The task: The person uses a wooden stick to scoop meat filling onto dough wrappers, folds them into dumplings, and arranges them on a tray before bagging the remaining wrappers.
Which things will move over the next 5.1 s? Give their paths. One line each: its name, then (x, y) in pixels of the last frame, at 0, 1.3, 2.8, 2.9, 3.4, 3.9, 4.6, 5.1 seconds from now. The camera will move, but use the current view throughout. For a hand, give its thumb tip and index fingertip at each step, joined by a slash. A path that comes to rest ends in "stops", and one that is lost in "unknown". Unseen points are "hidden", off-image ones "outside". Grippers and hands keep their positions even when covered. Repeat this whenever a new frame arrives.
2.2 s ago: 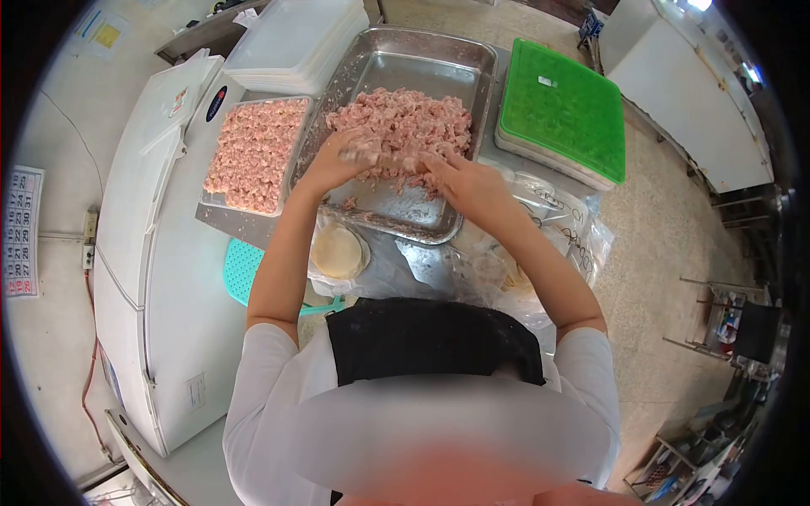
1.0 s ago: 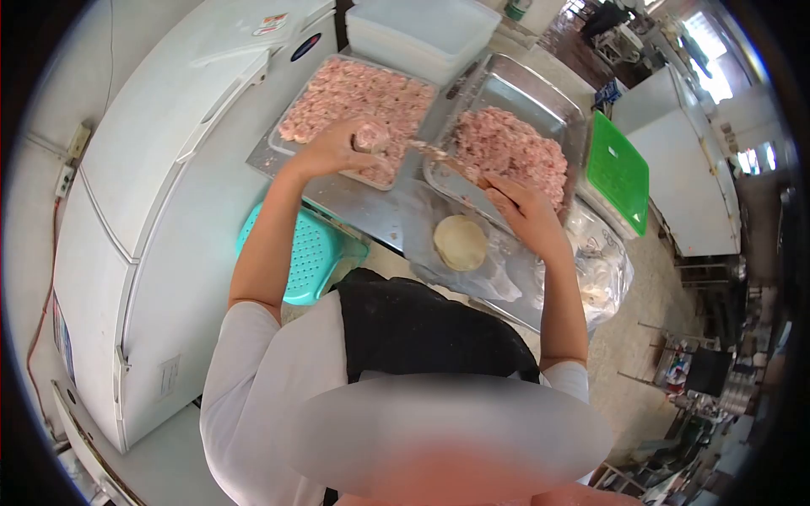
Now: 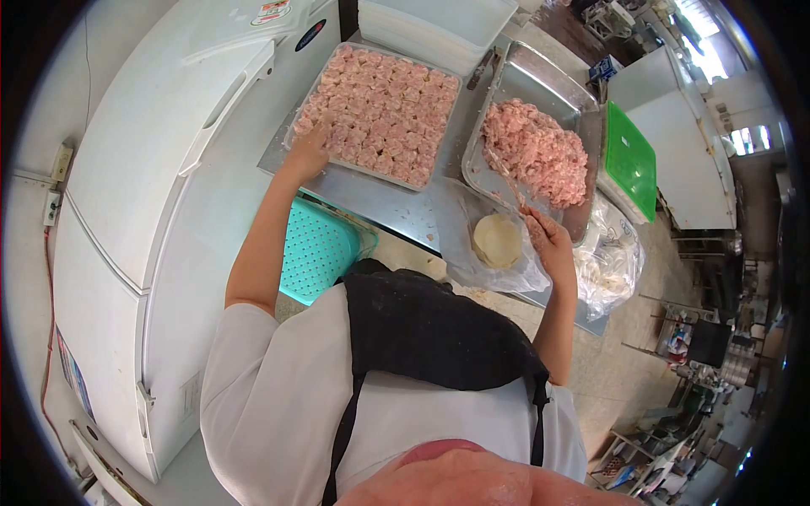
wooden filling stick: (513, 187) (516, 181) (595, 175) (595, 189) (591, 182) (605, 193) (522, 168) (509, 171)
round dumpling wrapper with filling: (497, 239) (502, 243) (575, 153) (573, 165) (553, 164) (584, 180) (471, 146) (304, 128)
left hand: (323, 152)/(328, 120) (512, 243)/(507, 235) (593, 160)/(580, 128) (585, 178)/(592, 134) (564, 186)/(564, 175) (593, 192)/(600, 165) (491, 175)/(481, 137) (313, 142)/(303, 109)
right hand: (528, 221)/(524, 211) (530, 191)/(530, 191) (613, 205)/(601, 200) (610, 215)/(596, 213) (605, 205)/(599, 192) (623, 216)/(615, 203) (559, 204)/(552, 186) (526, 211)/(522, 198)

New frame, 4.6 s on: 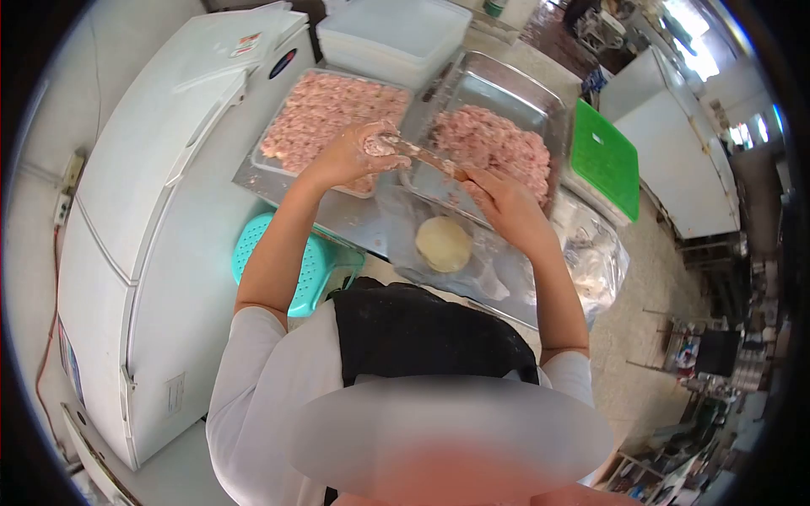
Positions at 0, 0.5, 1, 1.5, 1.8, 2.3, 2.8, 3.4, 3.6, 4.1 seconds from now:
wooden filling stick: (428, 157) (437, 168) (489, 176) (507, 193) (490, 199) (478, 190) (500, 180) (485, 163) (496, 157) (540, 183)
round dumpling wrapper with filling: (380, 144) (264, 146) (273, 152) (297, 157) hidden hidden hidden hidden hidden hidden
round dumpling wrapper with filling: (443, 243) (443, 243) (443, 243) (443, 243) (443, 243) (454, 247) (438, 178) (447, 135) (446, 136) (497, 160)
left hand: (400, 168)/(394, 135) (271, 157)/(265, 130) (279, 157)/(282, 130) (315, 162)/(313, 135) (454, 254)/(461, 234) (465, 251)/(468, 236) (431, 155)/(445, 155) (419, 102)/(455, 110) (423, 105)/(461, 114) (524, 174)/(520, 131)
right hand: (472, 189)/(466, 172) (453, 205)/(453, 194) (513, 194)/(516, 202) (521, 206)/(523, 211) (509, 215)/(509, 219) (497, 201)/(497, 202) (518, 192)/(509, 207) (504, 197)/(506, 183) (521, 195)/(522, 175) (565, 207)/(551, 203)

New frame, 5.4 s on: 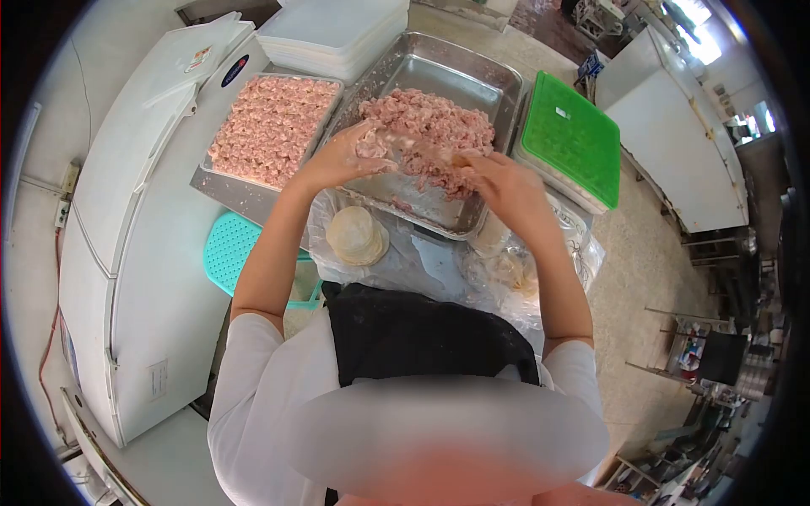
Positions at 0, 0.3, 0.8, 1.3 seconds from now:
wooden filling stick: (428, 153) (374, 156) (405, 180) (398, 180)
round dumpling wrapper with filling: (372, 144) (336, 144) (202, 157) (218, 149)
left hand: (388, 166)/(387, 143) (340, 167)/(343, 145) (198, 164)/(192, 143) (204, 159)/(209, 137)
right hand: (472, 177)/(464, 158) (412, 184)/(408, 168) (413, 197)/(418, 190) (405, 191)/(415, 185)

